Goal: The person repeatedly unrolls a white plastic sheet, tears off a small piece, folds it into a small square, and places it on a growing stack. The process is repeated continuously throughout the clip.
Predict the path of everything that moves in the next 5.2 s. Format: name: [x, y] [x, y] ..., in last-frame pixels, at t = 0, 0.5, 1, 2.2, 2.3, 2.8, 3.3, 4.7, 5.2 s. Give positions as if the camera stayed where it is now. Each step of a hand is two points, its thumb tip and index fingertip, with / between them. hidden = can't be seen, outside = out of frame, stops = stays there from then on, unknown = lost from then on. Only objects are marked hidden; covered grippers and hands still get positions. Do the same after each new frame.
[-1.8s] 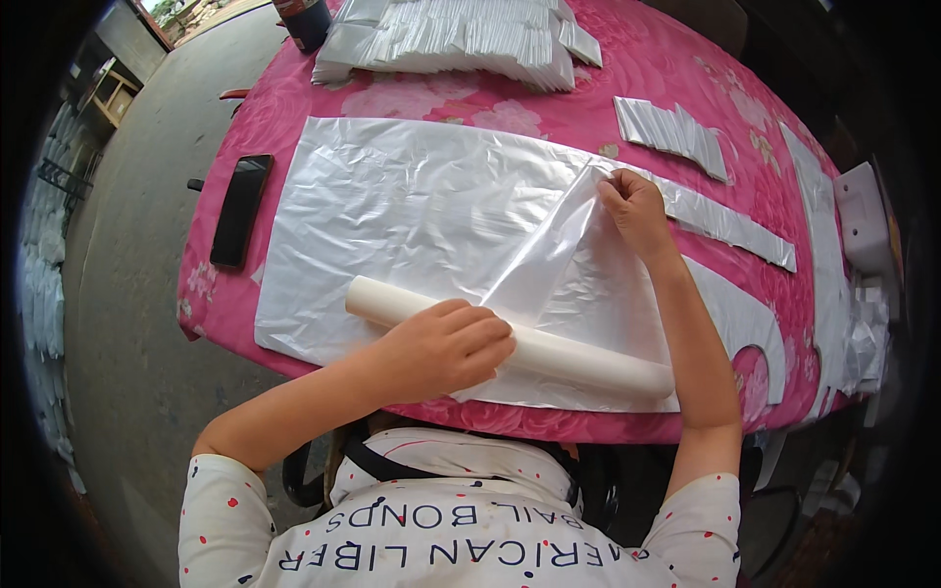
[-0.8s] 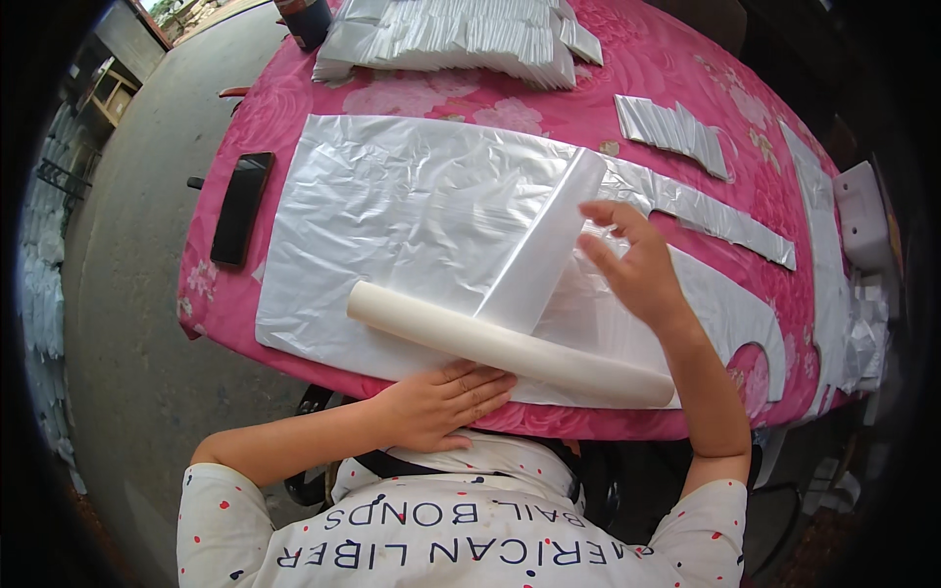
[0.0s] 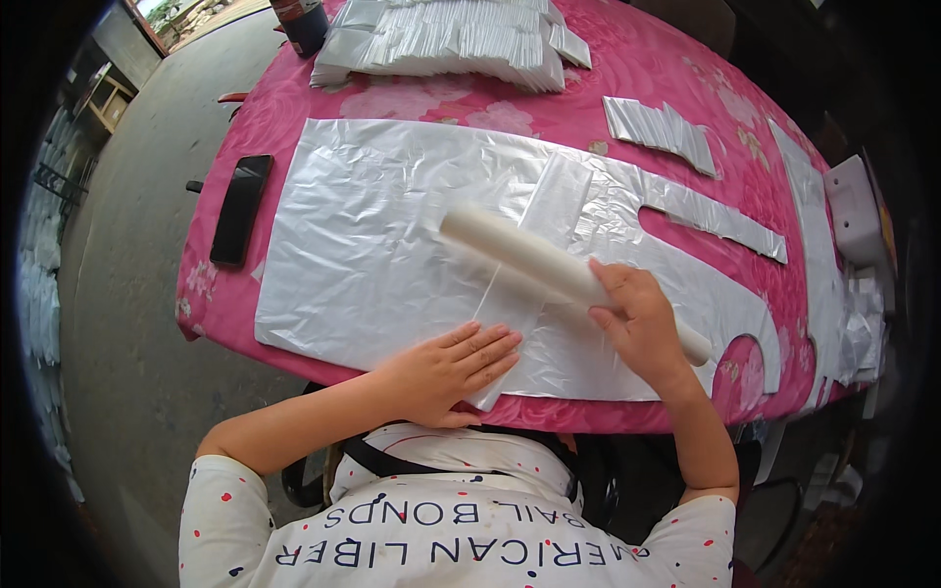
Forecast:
cream-white plastic roll: [573, 278] [534, 202] [538, 173] stops
folded white plastic bag: [526, 294] [524, 290] [522, 298] [533, 258] [531, 257] [531, 258] [531, 258] [521, 323] [517, 285]
left hand: [482, 420]/[515, 357] [513, 412]/[542, 379] [479, 415]/[516, 390] [519, 324]/[517, 258] [530, 348]/[531, 279] [530, 349]/[524, 281] [507, 306]/[524, 269] [488, 359]/[515, 341] [496, 303]/[490, 260]
right hand: [597, 314]/[595, 265] [541, 220]/[528, 182] [552, 270]/[523, 233] [543, 284]/[546, 301] [543, 283]/[545, 300] [548, 313]/[564, 276] [562, 293]/[535, 260] [544, 350]/[529, 337] [535, 289]/[544, 309]

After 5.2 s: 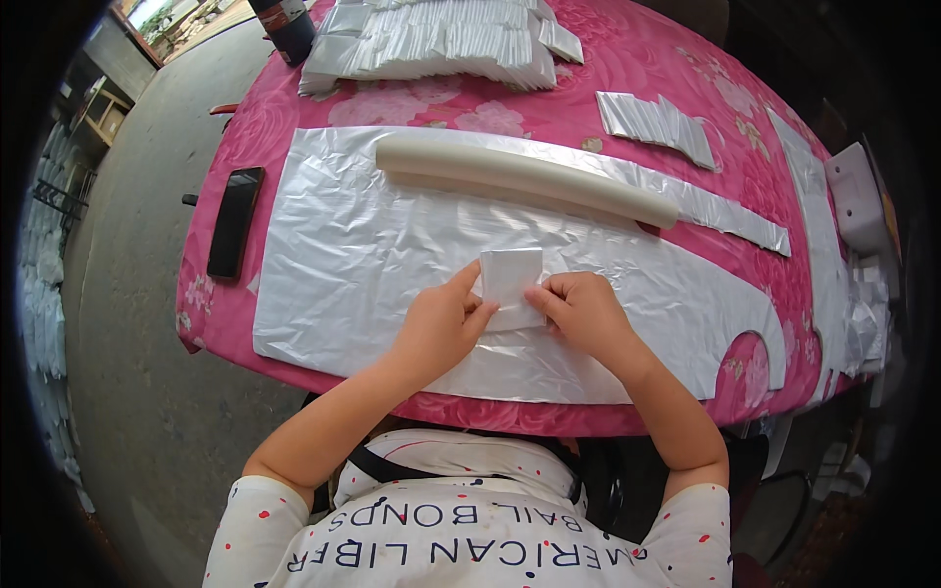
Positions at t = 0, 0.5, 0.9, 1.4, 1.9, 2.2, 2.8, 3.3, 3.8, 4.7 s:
folded white plastic bag: [512, 290] [516, 318] [518, 326] [518, 305] [518, 289] [522, 288] [525, 299] [499, 257] [395, 414] [707, 149]
left hand: [490, 308]/[483, 265] [486, 350]/[497, 298] [484, 356]/[507, 341] [492, 331]/[493, 297] [495, 301]/[483, 239] [545, 330]/[538, 260] [546, 338]/[518, 245] [448, 386]/[449, 354] [401, 424]/[399, 426] [590, 129]/[571, 120]
right hand: [530, 294]/[541, 313] [541, 345]/[537, 336] [541, 351]/[537, 342] [543, 326]/[542, 326] [537, 291]/[545, 320] [540, 290]/[548, 318] [549, 329]/[562, 327] [470, 293]/[482, 243] [397, 418]/[377, 388] [703, 157]/[704, 156]

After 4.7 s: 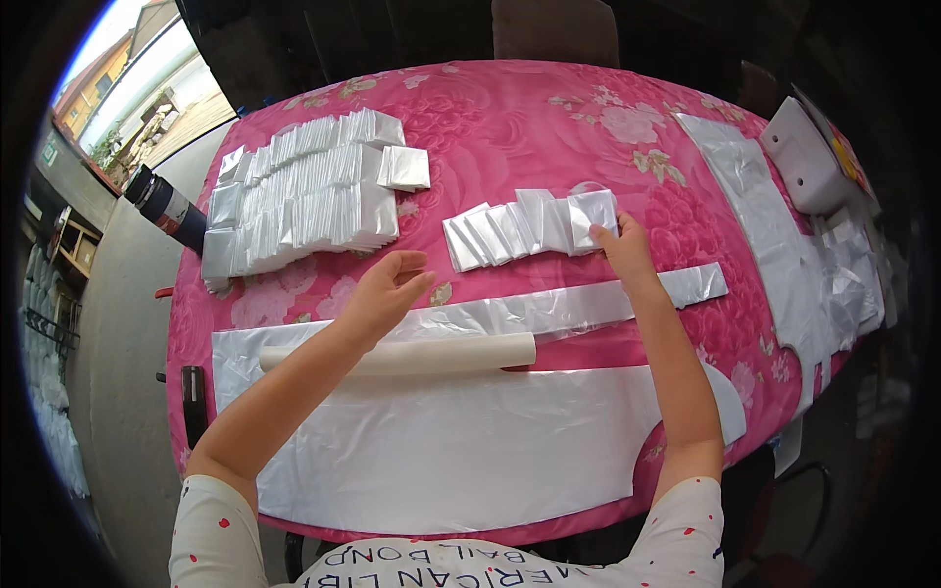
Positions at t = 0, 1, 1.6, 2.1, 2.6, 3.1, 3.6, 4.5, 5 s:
small stack of folded white bags: [526, 228] [469, 288] [433, 456] [433, 450] [442, 434] [445, 462] [447, 457] [473, 441] [483, 440]
left hand: [433, 278]/[423, 263] [475, 317]/[455, 284] [465, 491]/[391, 406] [450, 456]/[415, 407] [424, 469]/[363, 390] [448, 480]/[404, 427] [440, 472]/[415, 423] [480, 497]/[469, 450] [468, 500]/[472, 458]
right hand: [588, 233]/[593, 227] [458, 340]/[477, 267] [437, 471]/[445, 408] [451, 473]/[416, 419] [444, 460]/[448, 405] [457, 473]/[469, 406] [464, 453]/[463, 396] [466, 452]/[500, 439] [518, 436]/[536, 436]

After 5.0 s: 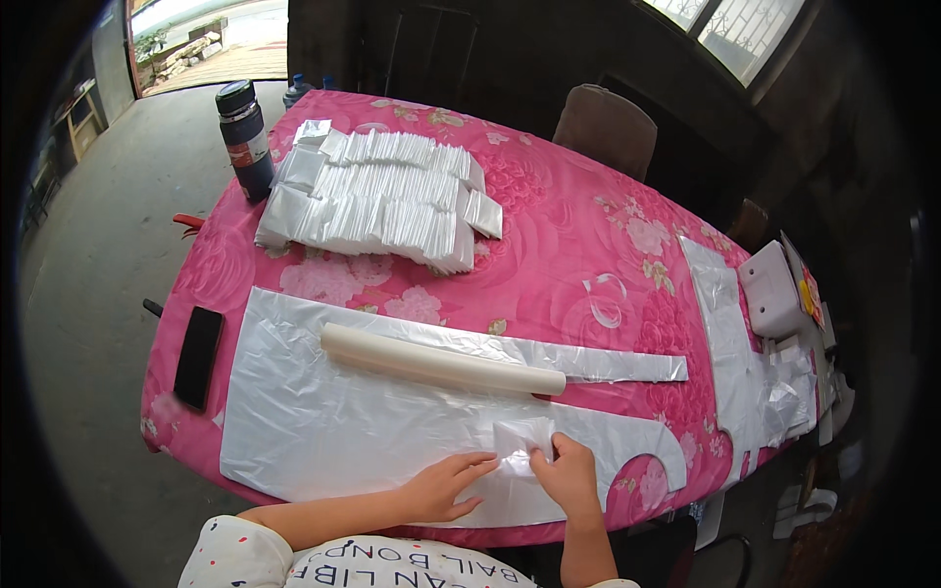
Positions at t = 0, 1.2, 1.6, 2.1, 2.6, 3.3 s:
small stack of folded white bags: [523, 444] [493, 177] stops
square white plastic packet: [484, 215] [484, 215] [484, 215] [482, 213] [468, 206] [457, 196]
left hand: [478, 502]/[496, 463] [455, 481]/[469, 459] stops
right hand: [537, 449]/[547, 452] [512, 167]/[521, 187] [526, 180]/[526, 197] [518, 228]/[512, 216] [496, 228]/[484, 212] [481, 232]/[489, 213]

